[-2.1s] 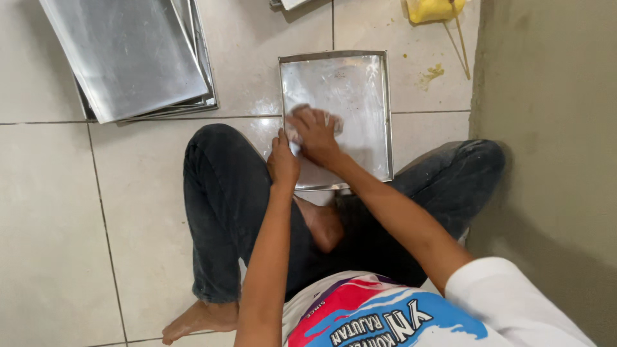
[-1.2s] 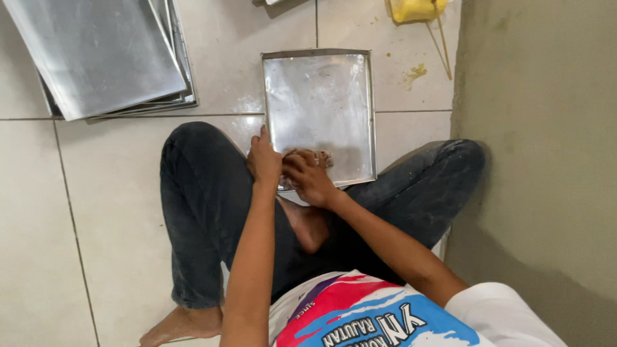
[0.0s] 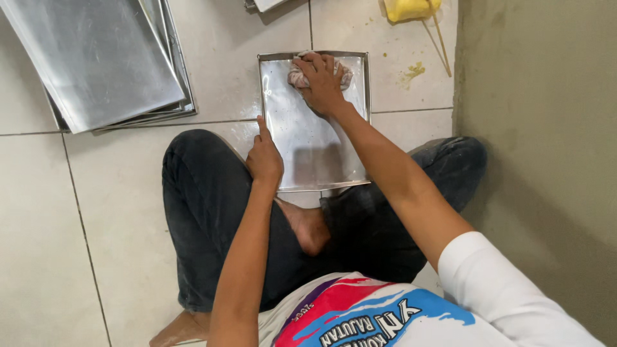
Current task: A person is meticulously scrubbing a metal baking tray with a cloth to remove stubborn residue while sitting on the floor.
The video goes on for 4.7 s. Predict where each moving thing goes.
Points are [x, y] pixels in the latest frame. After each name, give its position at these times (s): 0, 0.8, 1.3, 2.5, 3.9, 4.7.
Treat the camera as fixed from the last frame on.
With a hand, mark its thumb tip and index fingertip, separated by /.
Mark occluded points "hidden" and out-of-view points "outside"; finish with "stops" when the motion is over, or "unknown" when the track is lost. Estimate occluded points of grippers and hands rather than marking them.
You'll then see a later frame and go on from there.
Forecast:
shallow metal baking tray: [316, 120] [322, 99] [337, 109] [333, 118] [327, 115] [331, 119]
crumpled whitish cloth: [319, 73] [333, 96] [317, 131] [297, 85] [291, 137] [302, 156]
left hand: [269, 149]/[257, 119] [258, 130]/[251, 114] [277, 147]/[272, 128] [268, 158]/[270, 143] [273, 155]/[269, 139] [271, 151]/[276, 147]
right hand: [297, 87]/[294, 62] [321, 111]/[308, 97] [297, 146]/[291, 129] [284, 90]/[273, 74] [269, 145]/[270, 125] [287, 166]/[277, 154]

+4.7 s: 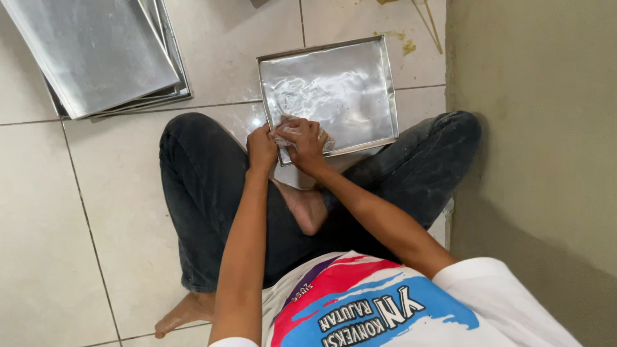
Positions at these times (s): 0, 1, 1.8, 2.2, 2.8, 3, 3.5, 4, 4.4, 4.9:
crumpled whitish cloth: [301, 136] [302, 81] [305, 77] [285, 77] [295, 105] [290, 83] [302, 79] [370, 59] [351, 59] [287, 96]
left hand: [271, 133]/[275, 130] [268, 137]/[268, 117] [268, 141]/[257, 112] [266, 140]/[255, 108] [269, 144]/[260, 113] [270, 143]/[260, 115] [271, 143]/[264, 117] [282, 145]/[275, 122] [291, 150]/[278, 135] [294, 153]/[279, 135]
right hand: [287, 147]/[277, 135] [281, 87]/[275, 71] [285, 81]/[281, 61] [265, 90]/[252, 70] [275, 117]/[265, 103] [268, 95]/[258, 79] [282, 87]/[275, 71] [352, 61]/[349, 47] [335, 62]/[331, 47] [268, 107]/[258, 97]

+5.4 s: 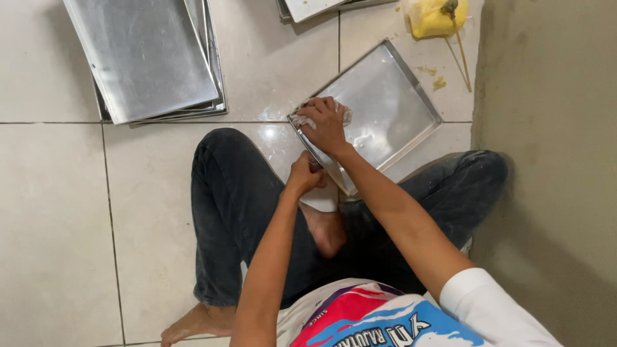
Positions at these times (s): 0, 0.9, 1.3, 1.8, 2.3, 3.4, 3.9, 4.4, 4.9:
shallow metal baking tray: [366, 119] [365, 112] [361, 109] [362, 120] [360, 117] [355, 123] stops
crumpled whitish cloth: [322, 115] [326, 135] [329, 138] [332, 151] [338, 73] [337, 118] [342, 138] [357, 85] [349, 163]
left hand: [324, 172]/[315, 163] [297, 145]/[301, 144] [302, 154]/[304, 152] [311, 171]/[310, 136] [311, 172]/[308, 139] [311, 169]/[305, 139] stops
right hand: [303, 125]/[299, 114] [306, 151]/[307, 145] [310, 158]/[313, 151] [316, 171]/[314, 162] [322, 71]/[319, 61] [317, 130]/[311, 118] [324, 147]/[321, 138] [341, 95]/[338, 84] [335, 181]/[327, 171]

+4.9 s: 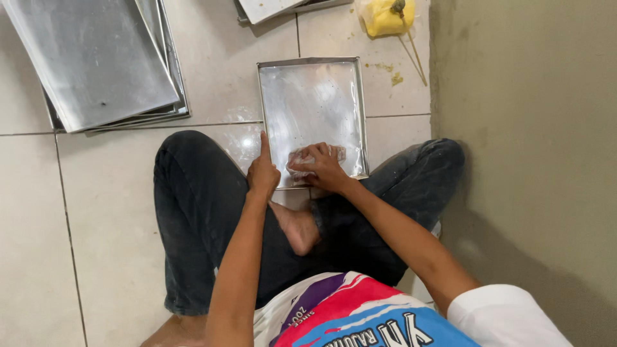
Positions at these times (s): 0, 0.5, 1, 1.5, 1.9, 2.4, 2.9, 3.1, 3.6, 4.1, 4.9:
crumpled whitish cloth: [314, 159] [294, 98] [296, 125] [294, 127] [290, 85] [348, 85] [308, 147] [308, 150] [287, 77] [298, 150] [297, 136]
right hand: [302, 178]/[293, 168] [276, 111]/[271, 99] [275, 137]/[275, 129] [272, 140]/[270, 129] [274, 86]/[267, 73] [333, 85]/[334, 70] [290, 163]/[284, 146] [285, 164]/[280, 153] [262, 83]/[266, 77] [280, 169]/[279, 163] [277, 153]/[277, 147]

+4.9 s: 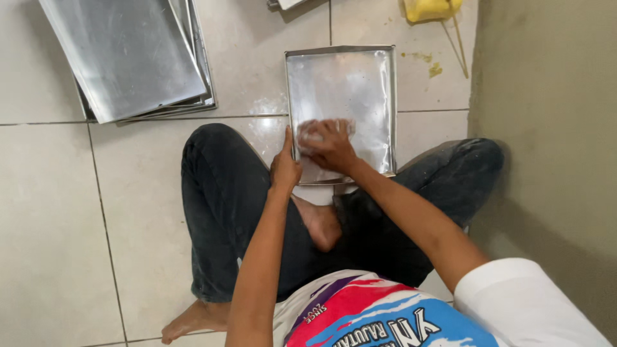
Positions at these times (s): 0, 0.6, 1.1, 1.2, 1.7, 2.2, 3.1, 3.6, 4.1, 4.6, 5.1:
shallow metal baking tray: [342, 114] [339, 111] [338, 101] [343, 106] [350, 114] [351, 115] [350, 123] [350, 123] [353, 123] [352, 121] [352, 118]
crumpled whitish cloth: [325, 133] [338, 106] [326, 96] [326, 104] [323, 137] [314, 85] [352, 93] [312, 129] [394, 110] [340, 106] [358, 89]
left hand: [298, 164]/[289, 127] [300, 164]/[289, 128] [283, 137]/[282, 127] [269, 124]/[264, 104] [293, 150]/[284, 127] [289, 154]/[283, 125] [299, 170]/[286, 137] [298, 172]/[283, 138] [300, 171]/[286, 135] stops
right hand: [303, 151]/[303, 143] [312, 120]/[312, 112] [302, 115]/[305, 110] [305, 127]/[307, 121] [301, 154]/[302, 150] [293, 83]/[289, 78] [334, 87]/[339, 84] [289, 134]/[288, 117] [378, 103]/[387, 85] [318, 106]/[317, 93] [339, 83]/[339, 75]

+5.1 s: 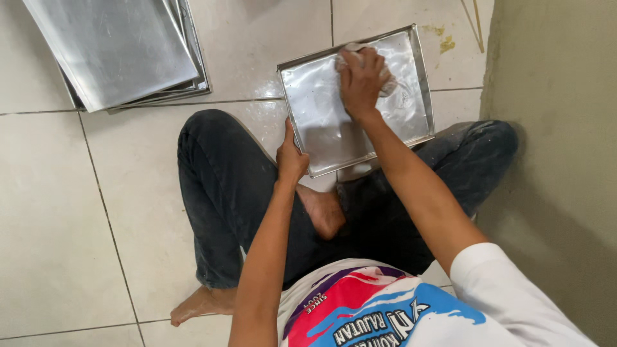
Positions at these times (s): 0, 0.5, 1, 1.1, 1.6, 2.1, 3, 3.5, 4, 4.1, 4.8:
shallow metal baking tray: [358, 100] [356, 104] [357, 103] [356, 102] [355, 104] [355, 99] [357, 87] [350, 80] [349, 92] stops
crumpled whitish cloth: [364, 68] [329, 132] [318, 74] [317, 72] [330, 137] [373, 128] [317, 92] [317, 96] [328, 42] [323, 69] [343, 45]
left hand: [299, 158]/[287, 118] [300, 151]/[286, 115] [298, 153]/[287, 115] [294, 148]/[285, 112] [293, 145]/[284, 111] [294, 139]/[283, 106] [312, 159]/[312, 154] [279, 130]/[277, 114] [287, 135]/[290, 115] [288, 136]/[286, 114] [286, 139]/[283, 104]
right hand: [344, 62]/[344, 52] [308, 147]/[302, 139] [292, 81]/[289, 76] [290, 78]/[287, 72] [310, 158]/[306, 154] [360, 149]/[361, 152] [289, 103]/[288, 100] [290, 106]/[291, 104] [305, 42]/[301, 28] [295, 74]/[294, 59] [317, 53]/[314, 38]

